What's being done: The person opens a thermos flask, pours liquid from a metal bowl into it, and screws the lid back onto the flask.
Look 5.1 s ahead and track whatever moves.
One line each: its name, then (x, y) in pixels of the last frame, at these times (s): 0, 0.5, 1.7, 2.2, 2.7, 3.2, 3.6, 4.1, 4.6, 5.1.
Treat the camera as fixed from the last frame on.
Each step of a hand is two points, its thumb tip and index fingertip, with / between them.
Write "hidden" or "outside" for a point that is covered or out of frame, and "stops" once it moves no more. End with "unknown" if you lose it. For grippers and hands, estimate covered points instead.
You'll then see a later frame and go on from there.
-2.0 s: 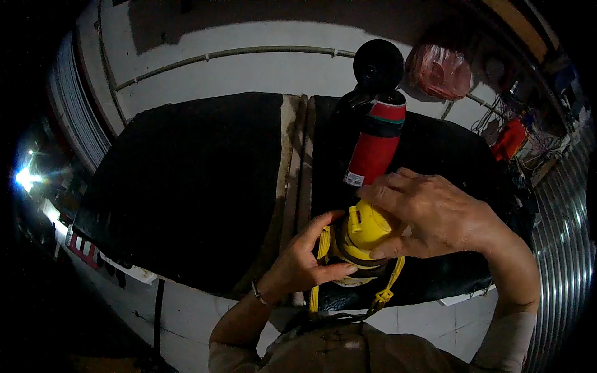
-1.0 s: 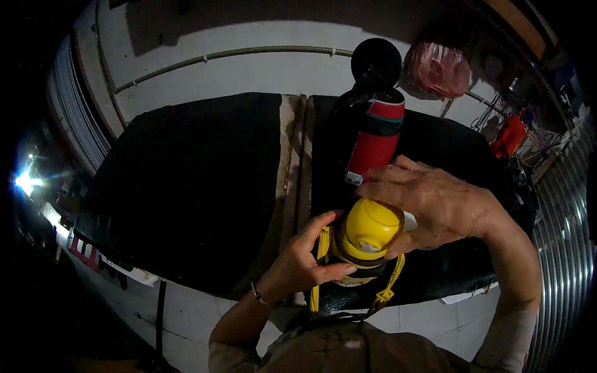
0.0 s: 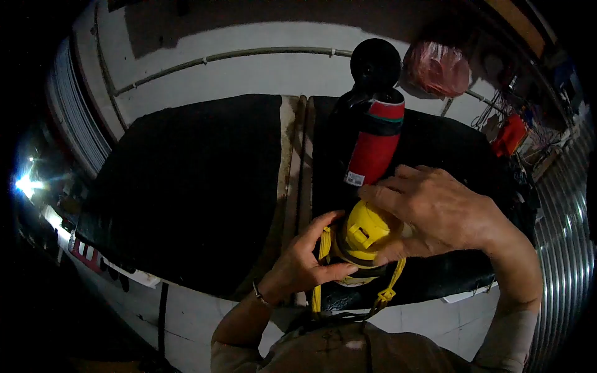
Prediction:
yellow thermos lid: (371, 227) (370, 227) (373, 225) (375, 228) (375, 232) (376, 235) stops
right hand: (394, 249)/(369, 197) (374, 252)/(373, 198) (366, 259)/(371, 191) (365, 262)/(375, 197) (364, 263)/(379, 201) (370, 265)/(377, 204) (369, 269)/(375, 206) (363, 267)/(374, 208) (380, 240)/(387, 204) (367, 267)/(382, 213)

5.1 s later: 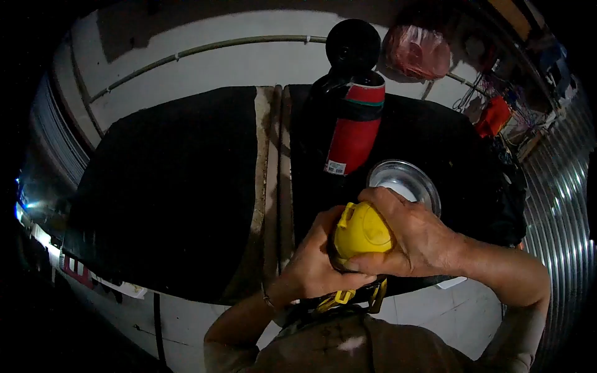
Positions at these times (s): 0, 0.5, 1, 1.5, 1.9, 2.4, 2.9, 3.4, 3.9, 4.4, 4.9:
yellow thermos lid: (363, 231) (363, 235) (363, 229) (364, 233) (369, 233) (366, 235) (369, 225) (356, 221) (355, 219) (356, 217) (369, 211)
yellow thermos flask with sleeve and strap: (352, 266) (352, 269) (353, 267) (351, 264) (352, 265) (349, 264) (351, 266) (352, 282) (357, 281) (356, 280) (360, 271)
left hand: (370, 284)/(353, 212) (372, 284)/(347, 214) (361, 285)/(354, 208) (367, 284)/(357, 211) (372, 282)/(353, 210) (371, 281)/(352, 209) (374, 280)/(352, 208) (368, 293)/(331, 247) (366, 282)/(355, 259) (362, 284)/(353, 265) (350, 279)/(341, 250)
right hand: (356, 265)/(367, 204) (353, 263)/(366, 203) (357, 265)/(368, 206) (350, 263)/(365, 202) (348, 257)/(370, 200) (348, 258)/(367, 206) (350, 250)/(371, 199) (353, 256)/(369, 204) (358, 255)/(369, 195) (363, 252)/(368, 203) (375, 244)/(384, 202)

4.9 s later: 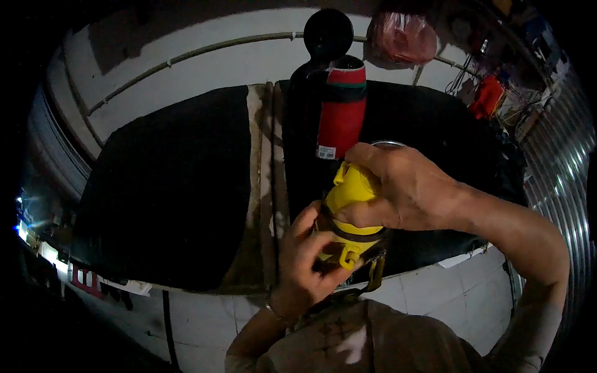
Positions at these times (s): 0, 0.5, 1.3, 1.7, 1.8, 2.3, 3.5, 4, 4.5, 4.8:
yellow thermos lid: (357, 188) (393, 161) (396, 203) (374, 207) (360, 208) (384, 211) (355, 190) stops
yellow thermos flask with sleeve and strap: (345, 241) (342, 235) (356, 253) (355, 262) (349, 266) (361, 266) (351, 233) stops
left hand: (340, 254)/(328, 224) (283, 231)/(324, 209) (313, 235)/(354, 229) (312, 235)/(344, 224) (313, 235)/(344, 224) (319, 235)/(343, 223) (286, 237)/(285, 227) (283, 241)/(286, 234) (253, 159)/(254, 158) (287, 110)/(274, 99)
right hand: (357, 211)/(363, 170) (378, 190)/(386, 140) (389, 233)/(397, 180) (435, 138)/(404, 177) (448, 127)/(410, 166) (382, 236)/(375, 164) (415, 239)/(414, 212) (421, 271)/(415, 248) (449, 251)/(446, 244) (455, 253)/(452, 248)

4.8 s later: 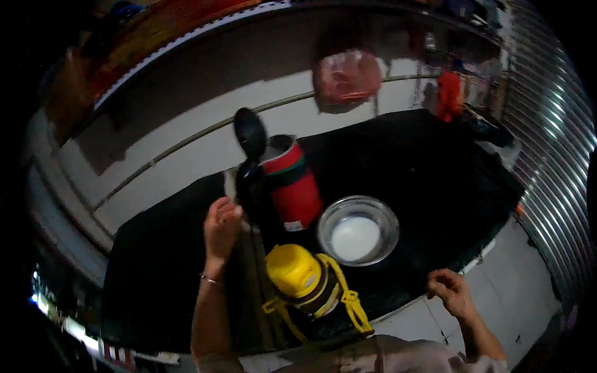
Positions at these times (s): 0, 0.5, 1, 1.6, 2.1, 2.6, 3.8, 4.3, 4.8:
metal bowl: (358, 231) (358, 231) (358, 231) (358, 231) (358, 231) (358, 231) (418, 228) (427, 227) (441, 289)
left hand: (237, 210)/(228, 200) (258, 186)/(255, 182) (255, 184)/(253, 183) (248, 178)/(248, 176) (235, 191)/(227, 185) (197, 313)/(192, 310) (225, 318)/(222, 319) (224, 318)/(222, 319) (230, 356)/(229, 356)
right hand: (429, 285)/(428, 279) (426, 306)/(422, 304) (429, 338)/(427, 336) (436, 340)/(434, 339) (435, 304)/(431, 302) (391, 245)/(393, 246) (451, 231)/(449, 231) (464, 231)/(465, 230) (490, 288)/(485, 286)

